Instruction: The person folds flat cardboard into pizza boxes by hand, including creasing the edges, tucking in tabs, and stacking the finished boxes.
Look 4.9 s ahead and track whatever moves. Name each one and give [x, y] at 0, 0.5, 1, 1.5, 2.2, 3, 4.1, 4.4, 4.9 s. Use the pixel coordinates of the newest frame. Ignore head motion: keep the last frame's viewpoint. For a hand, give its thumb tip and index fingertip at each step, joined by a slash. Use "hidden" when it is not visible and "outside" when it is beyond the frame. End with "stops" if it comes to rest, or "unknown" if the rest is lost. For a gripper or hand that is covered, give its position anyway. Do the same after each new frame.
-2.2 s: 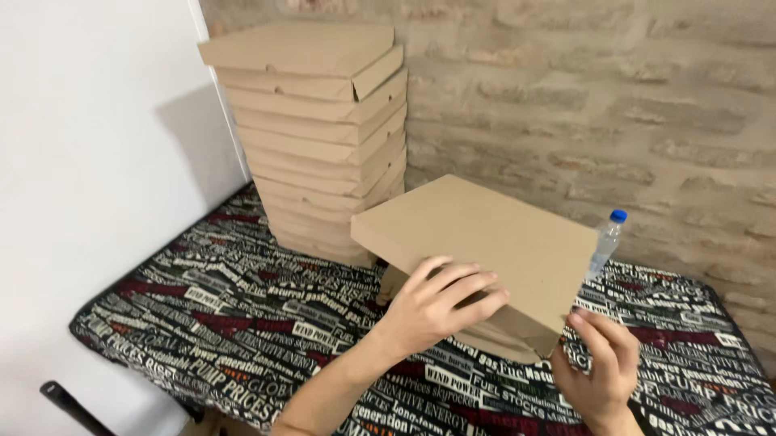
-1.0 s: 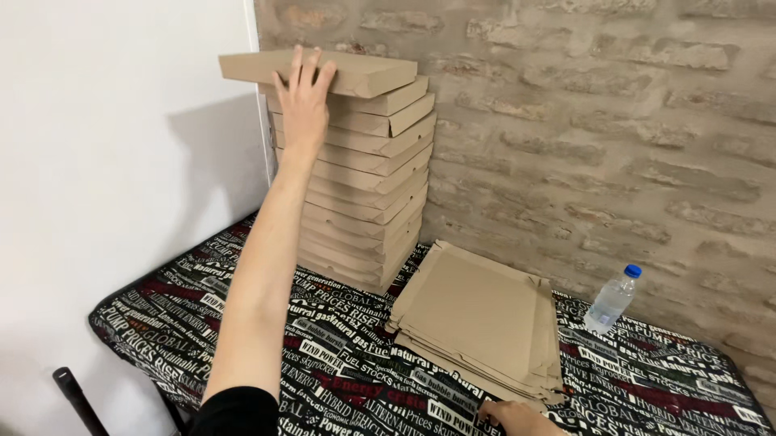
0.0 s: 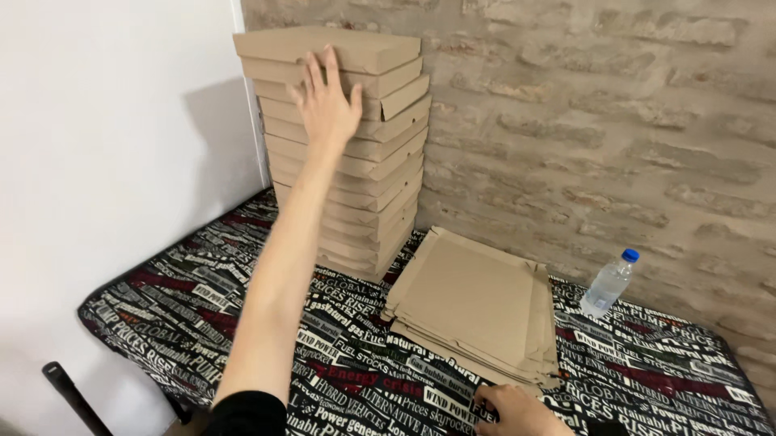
cardboard pizza box base sheet: [473, 300] [473, 300] [473, 300] [480, 294] [490, 288] [490, 324] [494, 330] [496, 331] [513, 295]
left hand: [362, 81]/[327, 45] [448, 329]/[456, 308] [450, 347]/[463, 328] [435, 340]/[451, 318] [507, 306]/[510, 309] [464, 305]/[458, 309] [463, 307]/[494, 306] [518, 356]/[501, 311] [438, 263]/[418, 252]
right hand: [475, 430]/[475, 406] [500, 403]/[494, 382] [545, 336]/[564, 314] [521, 374]/[514, 360] [556, 326]/[557, 316] [493, 336]/[513, 318] [503, 346]/[521, 332] [499, 349]/[515, 335] [560, 314]/[612, 283]

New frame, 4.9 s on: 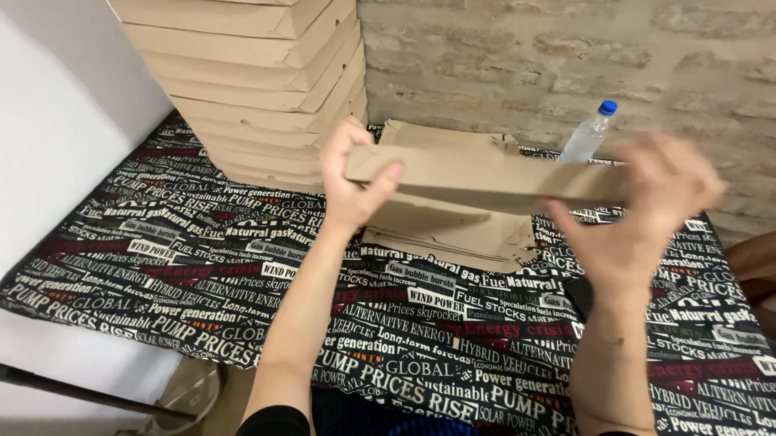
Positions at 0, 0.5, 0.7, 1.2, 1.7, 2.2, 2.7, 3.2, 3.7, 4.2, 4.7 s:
cardboard pizza box base sheet: [491, 184] [509, 180] [491, 193] [469, 216] [492, 228] [490, 229] [485, 229] [478, 215] [501, 197] [513, 194] [488, 227]
left hand: [398, 164]/[370, 155] [396, 150]/[389, 145] [452, 196]/[449, 156] [467, 224]/[465, 183] [460, 228]/[466, 214] [486, 250]/[481, 202] [480, 253]/[467, 228] [452, 243]/[477, 228] [401, 179]/[382, 178] [406, 174]/[401, 167] [456, 223]/[452, 237]
right hand: [545, 195]/[610, 148] [581, 177]/[640, 163] [529, 207]/[579, 167] [482, 226]/[509, 187] [484, 242]/[501, 198] [477, 243]/[483, 213] [474, 241]/[476, 220] [470, 250]/[471, 231] [527, 198]/[617, 157] [569, 189]/[677, 151] [479, 232]/[513, 192]

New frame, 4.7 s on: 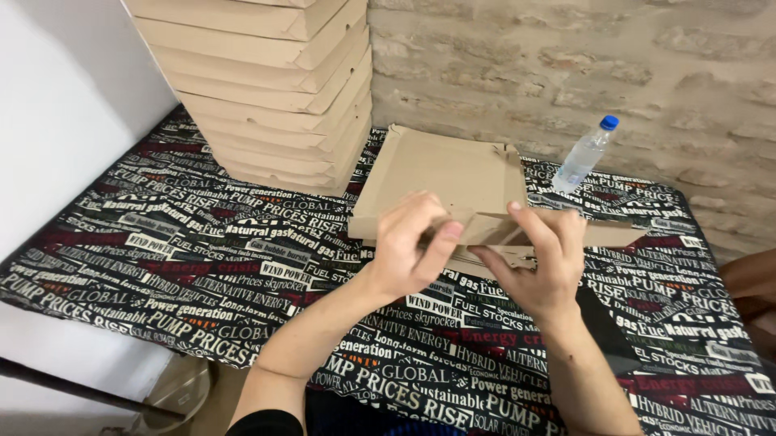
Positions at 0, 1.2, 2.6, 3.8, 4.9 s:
cardboard pizza box base sheet: [487, 233] [490, 229] [510, 197] [493, 235] [494, 245]
left hand: [456, 227]/[452, 241] [466, 246]/[467, 239] [436, 178]/[437, 185] [439, 226]/[431, 218] [463, 253]/[444, 240]
right hand: [478, 237]/[513, 199] [468, 258]/[483, 217] [546, 204]/[589, 169] [481, 256]/[501, 206] [485, 260]/[506, 222]

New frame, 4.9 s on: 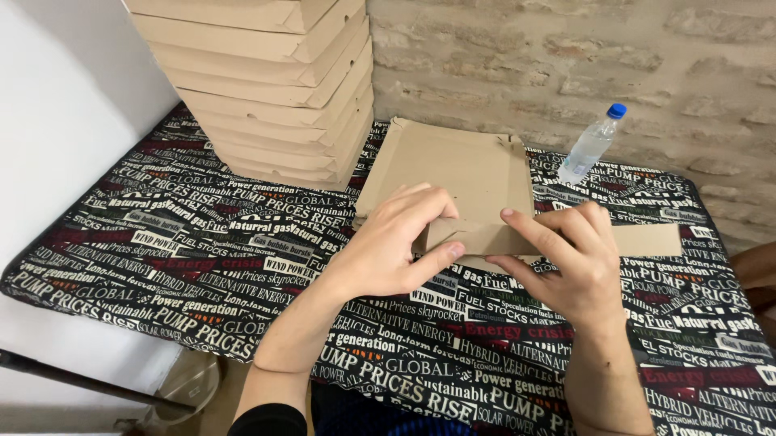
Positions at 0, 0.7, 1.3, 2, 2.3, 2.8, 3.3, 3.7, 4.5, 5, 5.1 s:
cardboard pizza box base sheet: [497, 237] [454, 217] [449, 330] [443, 344] stops
cardboard pizza box lid sheet: [451, 179] [451, 179] [451, 179] [451, 179] [451, 179] [458, 147] [461, 153] [477, 181] [484, 218] [489, 231] [489, 232]
left hand: [464, 246]/[445, 233] [422, 268]/[402, 256] [343, 395]/[349, 392] [432, 233]/[436, 233] [432, 234]/[434, 232] [443, 234]/[447, 222] [460, 178]/[465, 180] [483, 192]/[487, 177] [473, 222]/[453, 227] [470, 240]/[462, 229] [474, 245]/[473, 241]
right hand: [487, 253]/[509, 214] [513, 282]/[505, 265] [456, 423]/[437, 424] [484, 249]/[473, 232] [479, 251]/[474, 235] [476, 234]/[476, 230] [575, 173]/[564, 152] [557, 180]/[562, 163] [487, 234]/[518, 209] [477, 259]/[499, 239] [477, 263]/[497, 241]

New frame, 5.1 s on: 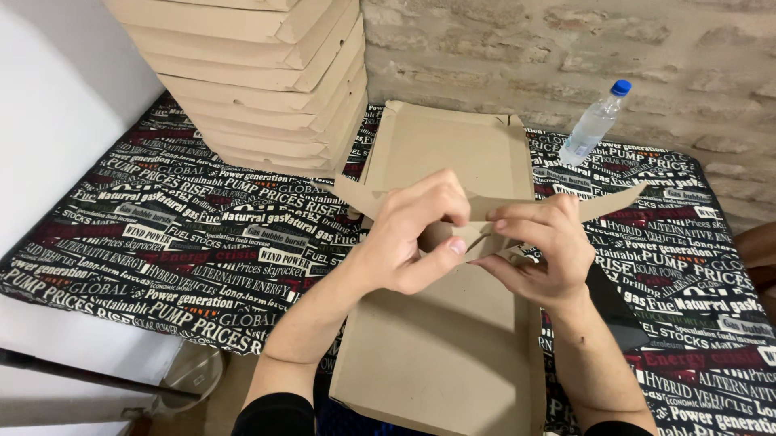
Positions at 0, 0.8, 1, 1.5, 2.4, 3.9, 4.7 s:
cardboard pizza box lid sheet: [483, 220] [497, 197] [501, 163] [490, 176] [485, 213] [460, 211] [510, 158]
left hand: [467, 235]/[466, 231] [427, 196]/[426, 183] [335, 136]/[333, 124] [410, 184]/[425, 171] [473, 213]/[476, 215] [477, 247]/[471, 218] [363, 147]/[359, 126]
right hand: [472, 252]/[492, 229] [489, 208]/[539, 175] [605, 203]/[751, 164] [524, 187]/[565, 153] [477, 230]/[480, 184] [466, 233]/[480, 212] [598, 181]/[669, 160]

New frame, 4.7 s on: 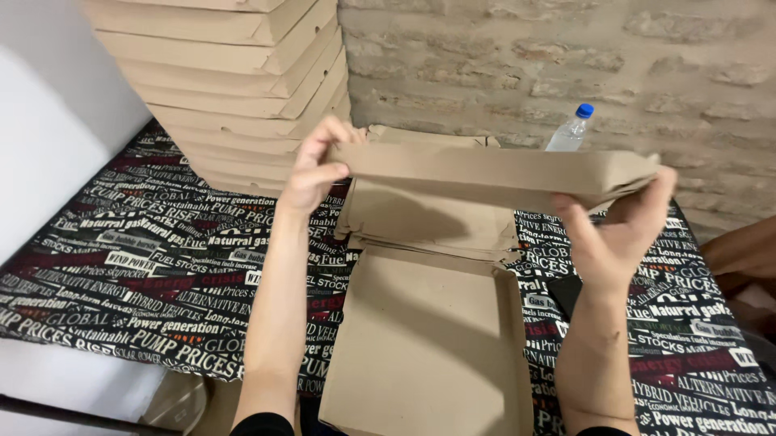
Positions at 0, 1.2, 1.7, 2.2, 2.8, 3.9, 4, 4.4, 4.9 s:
cardboard pizza box lid sheet: [485, 176] [471, 225] [470, 228] [467, 223] [454, 170] [479, 220] [480, 219] stops
left hand: [348, 168]/[343, 149] [447, 220]/[428, 233] [457, 239]/[457, 241] [451, 226]/[443, 226] [318, 150]/[320, 149] [454, 216]/[435, 216] [451, 214]/[438, 211] [452, 214]/[444, 202] [449, 218]/[453, 214]
right hand: [566, 194]/[626, 174] [450, 247]/[461, 201] [444, 256]/[454, 216] [449, 237]/[456, 203] [544, 202]/[599, 154] [465, 233]/[485, 200] [468, 229]/[486, 201] [469, 224]/[489, 199] [469, 235]/[480, 204]

